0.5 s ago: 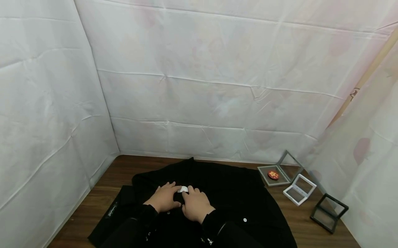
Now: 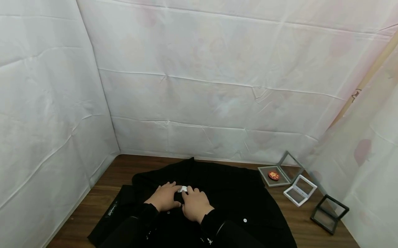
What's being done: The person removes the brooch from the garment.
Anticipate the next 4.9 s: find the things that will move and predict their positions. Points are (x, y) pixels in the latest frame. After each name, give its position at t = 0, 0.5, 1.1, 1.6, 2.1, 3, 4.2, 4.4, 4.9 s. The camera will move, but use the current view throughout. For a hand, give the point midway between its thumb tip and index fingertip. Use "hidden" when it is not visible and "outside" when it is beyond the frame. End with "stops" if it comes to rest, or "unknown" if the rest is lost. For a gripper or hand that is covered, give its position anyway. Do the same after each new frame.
round cartoon-print badge with white back: (183, 189) (183, 189) (183, 189) (183, 188) (183, 188) (180, 188) (185, 175) (188, 176) (196, 187)
left hand: (179, 198) (179, 198) (179, 198) (178, 185) (179, 188) (175, 188) (180, 178) (182, 179) (191, 190)
right hand: (181, 201) (181, 201) (180, 203) (181, 205) (182, 206) (181, 206) (181, 208) (182, 208) (197, 199)

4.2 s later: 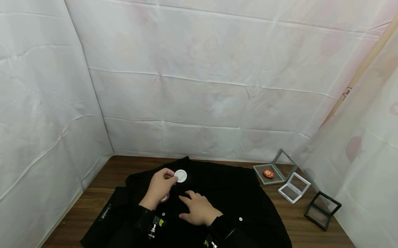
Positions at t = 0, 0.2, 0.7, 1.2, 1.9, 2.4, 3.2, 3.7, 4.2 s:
round cartoon-print badge with white back: (180, 176) (183, 176) (191, 187) (199, 195) (204, 199) stops
left hand: (175, 178) (178, 179) (186, 190) (193, 200) (197, 204) stops
right hand: (177, 209) (178, 209) (192, 199) (205, 197) (203, 204) stops

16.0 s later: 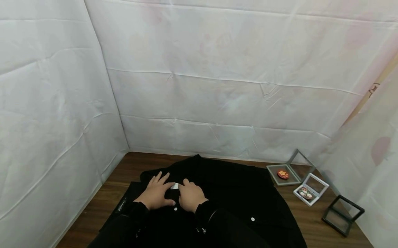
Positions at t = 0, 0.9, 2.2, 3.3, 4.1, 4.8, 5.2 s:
right hand: (178, 194) (175, 197) (174, 197) (174, 196) (174, 198) (176, 202) (176, 202)

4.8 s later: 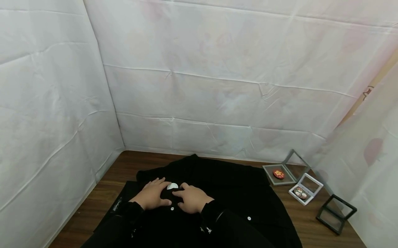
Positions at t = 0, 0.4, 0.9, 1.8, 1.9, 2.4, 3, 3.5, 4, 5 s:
round purple and yellow badge with white back: (172, 187) (173, 186) (173, 186) (168, 185) (167, 186) (166, 185) (184, 181) (201, 186) (211, 193) (214, 196)
left hand: (169, 194) (169, 185) (169, 186) (164, 185) (163, 185) (162, 183) (179, 181) (195, 188) (206, 194) (207, 200)
right hand: (173, 201) (173, 202) (172, 202) (172, 202) (173, 202) (176, 200) (189, 185) (205, 188) (214, 193) (214, 199)

